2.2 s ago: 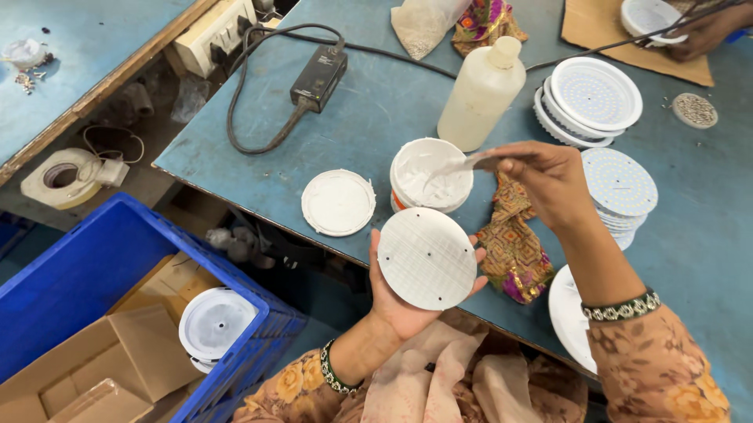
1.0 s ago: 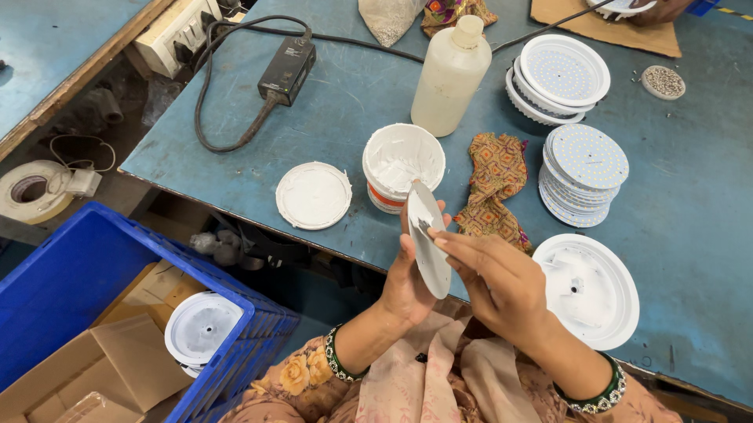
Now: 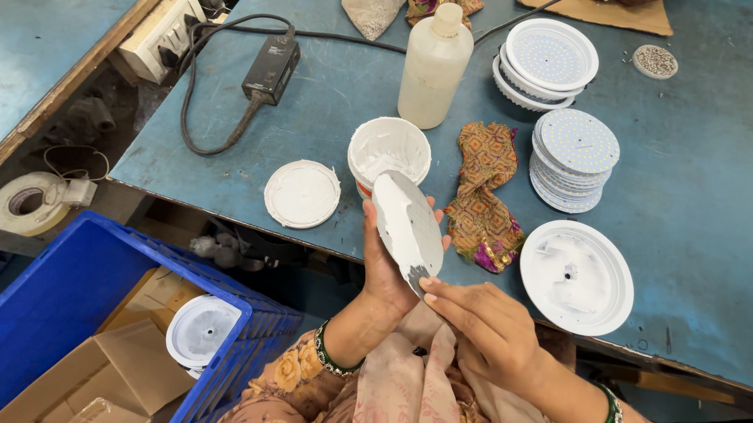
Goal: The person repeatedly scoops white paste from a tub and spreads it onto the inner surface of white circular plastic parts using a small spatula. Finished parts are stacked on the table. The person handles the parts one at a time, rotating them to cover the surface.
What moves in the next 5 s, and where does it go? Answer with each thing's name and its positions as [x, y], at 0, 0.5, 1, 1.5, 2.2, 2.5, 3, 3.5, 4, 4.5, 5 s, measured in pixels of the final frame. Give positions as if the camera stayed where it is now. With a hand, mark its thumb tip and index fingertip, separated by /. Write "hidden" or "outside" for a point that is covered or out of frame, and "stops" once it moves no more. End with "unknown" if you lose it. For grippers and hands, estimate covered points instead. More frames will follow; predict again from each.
round LED plate with metal back: [407, 230] [434, 238] [432, 234] [431, 235] [441, 234] [437, 230] [432, 228] [423, 217] [431, 214] [449, 225] [448, 219]
small metal spatula: [421, 281] [462, 207] [476, 199] [460, 216] [484, 191] [461, 212] [459, 214] [451, 227] [451, 245] [479, 194] [473, 225]
left hand: [361, 206]/[414, 190] [392, 224]/[440, 177] [389, 228]/[437, 179] [395, 229]/[438, 184] [406, 224]/[450, 182] [400, 214]/[447, 177] [402, 196]/[444, 168] [389, 186]/[418, 163] [416, 207]/[412, 157] [408, 203]/[455, 163] [414, 208]/[445, 158]
right hand: [455, 315]/[437, 289] [497, 232]/[487, 208] [492, 210]/[492, 193] [483, 236]/[478, 216] [514, 220]/[507, 195] [492, 237]/[479, 219] [496, 238]/[476, 221] [476, 247]/[466, 233] [474, 265]/[467, 251] [517, 215]/[502, 202] [499, 247]/[493, 232]

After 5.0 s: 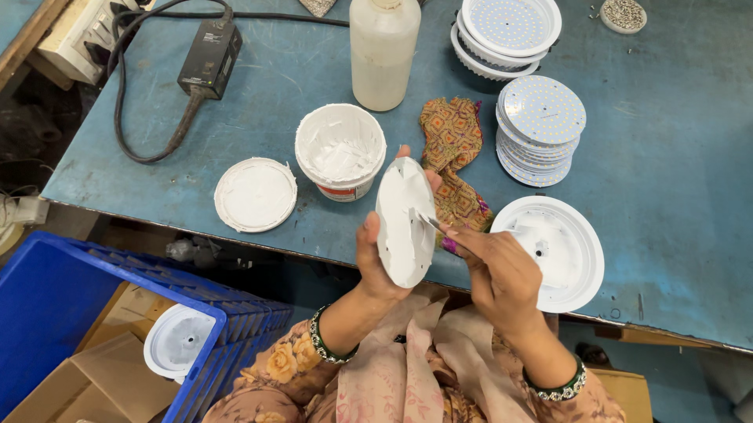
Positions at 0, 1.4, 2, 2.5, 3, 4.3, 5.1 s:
round LED plate with metal back: [406, 222] [404, 217] [391, 212] [393, 212] [397, 215] [411, 207] [460, 227]
small metal spatula: [434, 224] [435, 238] [446, 268] [447, 277] [431, 282] [481, 238] [473, 249]
left hand: [364, 218]/[401, 154] [359, 209]/[394, 150] [340, 203]/[376, 146] [337, 197]/[381, 142] [342, 202]/[384, 147] [370, 193]/[407, 159] [435, 224]/[469, 164]
right hand: [464, 245]/[455, 231] [465, 257]/[455, 240] [482, 284]/[472, 270] [485, 295]/[465, 282] [473, 310]/[454, 294] [475, 225]/[471, 213] [494, 281]/[491, 261]

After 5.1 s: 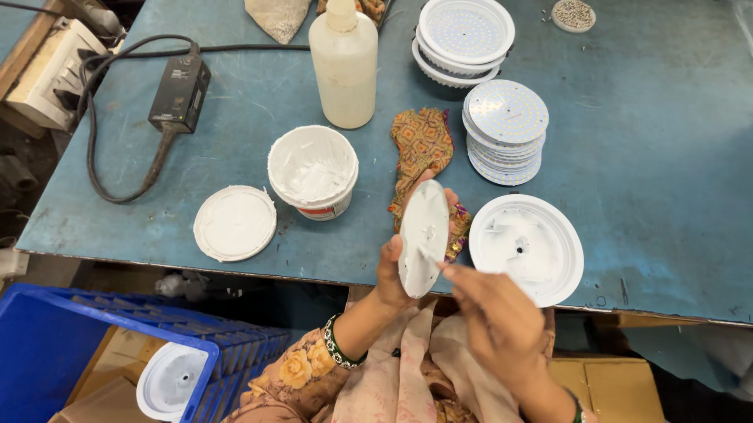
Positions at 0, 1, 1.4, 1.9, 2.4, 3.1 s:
round LED plate with metal back: [424, 239] [430, 249] [435, 253] [452, 233] [526, 248] [524, 235]
small metal spatula: [434, 260] [449, 224] [467, 217] [537, 284] [671, 319] [712, 339]
left hand: [391, 240]/[425, 176] [391, 241]/[437, 185] [396, 234]/[450, 188] [423, 221]/[466, 174] [542, 271]/[563, 210] [504, 272]/[529, 261]
right hand: [458, 290]/[452, 270] [475, 255]/[460, 236] [497, 240]/[488, 227] [561, 331]/[556, 297] [684, 333]/[687, 324] [737, 357]/[741, 350]

